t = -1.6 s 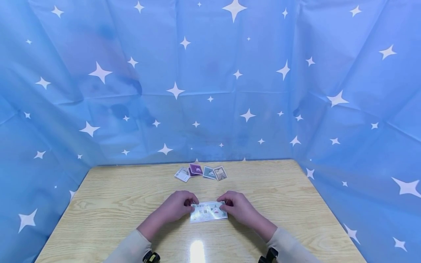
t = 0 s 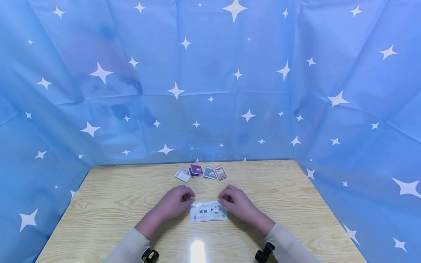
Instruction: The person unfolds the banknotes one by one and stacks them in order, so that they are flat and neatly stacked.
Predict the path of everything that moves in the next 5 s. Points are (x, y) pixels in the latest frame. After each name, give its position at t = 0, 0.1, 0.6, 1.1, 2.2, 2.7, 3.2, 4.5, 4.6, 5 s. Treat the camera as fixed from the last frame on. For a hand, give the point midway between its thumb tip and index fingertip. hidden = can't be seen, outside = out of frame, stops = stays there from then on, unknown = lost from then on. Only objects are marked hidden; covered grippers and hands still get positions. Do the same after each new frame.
left hand: (198, 200) (197, 198) (191, 186) (186, 173) (187, 177) (187, 176) (188, 176) (184, 170) (183, 170) (181, 168)
right hand: (224, 201) (222, 199) (210, 186) (196, 170) (189, 173) (188, 174) (188, 172) (188, 171) (188, 171) (186, 167)

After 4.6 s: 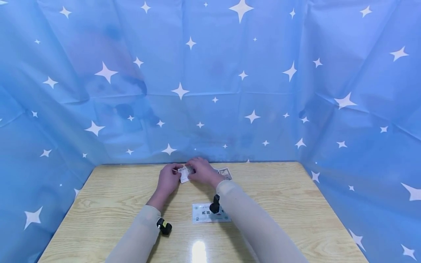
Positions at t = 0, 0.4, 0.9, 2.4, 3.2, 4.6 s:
white banknote: (184, 174) (182, 171) (189, 178) (211, 201) (210, 201) (215, 201)
left hand: (186, 171) (184, 168) (189, 173) (213, 195) (211, 195) (209, 194)
right hand: (191, 171) (189, 168) (195, 173) (219, 195) (221, 196) (223, 195)

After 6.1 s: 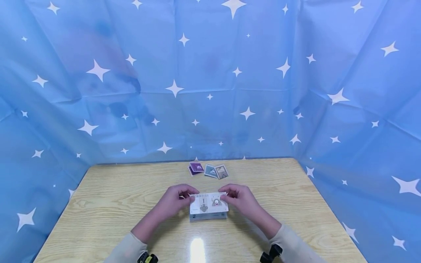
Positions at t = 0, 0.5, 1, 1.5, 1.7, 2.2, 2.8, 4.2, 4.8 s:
left hand: (201, 197) (201, 200) (202, 202) (202, 204) (202, 205) (201, 205) (201, 204) (199, 165) (198, 167)
right hand: (225, 195) (223, 199) (223, 202) (221, 203) (221, 204) (222, 204) (222, 202) (204, 164) (202, 167)

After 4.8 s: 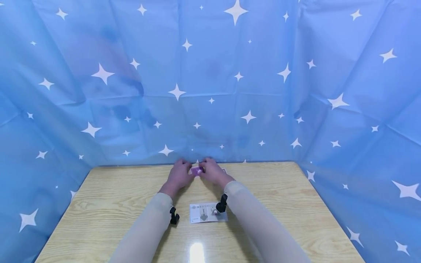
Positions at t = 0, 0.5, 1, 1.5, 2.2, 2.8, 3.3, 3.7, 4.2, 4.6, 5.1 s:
purple banknote: (196, 171) (196, 172) (197, 173) (198, 171) (201, 178) (203, 181) (204, 181) (204, 181) (204, 182) (205, 184) (210, 187)
left hand: (199, 170) (198, 171) (198, 173) (198, 170) (203, 174) (205, 177) (205, 178) (206, 178) (206, 178) (206, 180) (206, 182)
right hand: (203, 170) (203, 171) (204, 170) (204, 166) (210, 172) (211, 175) (212, 175) (212, 176) (214, 177) (215, 179) (216, 182)

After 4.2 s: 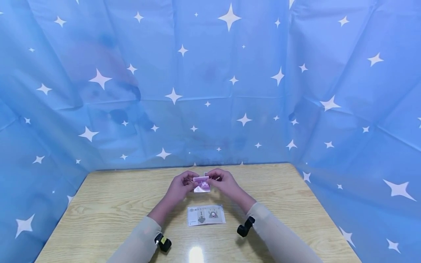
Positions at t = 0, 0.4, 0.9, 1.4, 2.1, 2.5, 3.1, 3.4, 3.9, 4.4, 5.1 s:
purple banknote: (201, 184) (202, 186) (207, 189) (207, 189) (207, 189) (206, 190) (206, 202) (207, 211) (206, 215) stops
left hand: (203, 180) (203, 182) (203, 184) (203, 185) (201, 186) (198, 187) (199, 198) (201, 207) (201, 209) stops
right hand: (211, 179) (212, 181) (213, 184) (213, 185) (217, 184) (221, 185) (222, 197) (223, 204) (221, 208) stops

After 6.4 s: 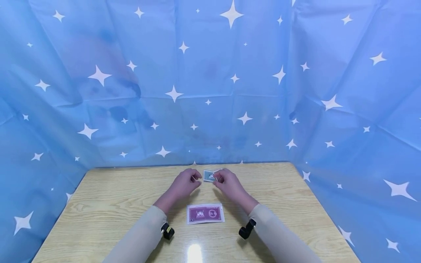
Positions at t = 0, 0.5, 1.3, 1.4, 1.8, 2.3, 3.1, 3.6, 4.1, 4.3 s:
left hand: (206, 181) (212, 173) (212, 176) (212, 176) (211, 177) (211, 178) (207, 181) (207, 181) (205, 179) (205, 177)
right hand: (219, 181) (215, 175) (213, 177) (213, 177) (212, 177) (212, 178) (209, 182) (209, 181) (209, 179) (209, 176)

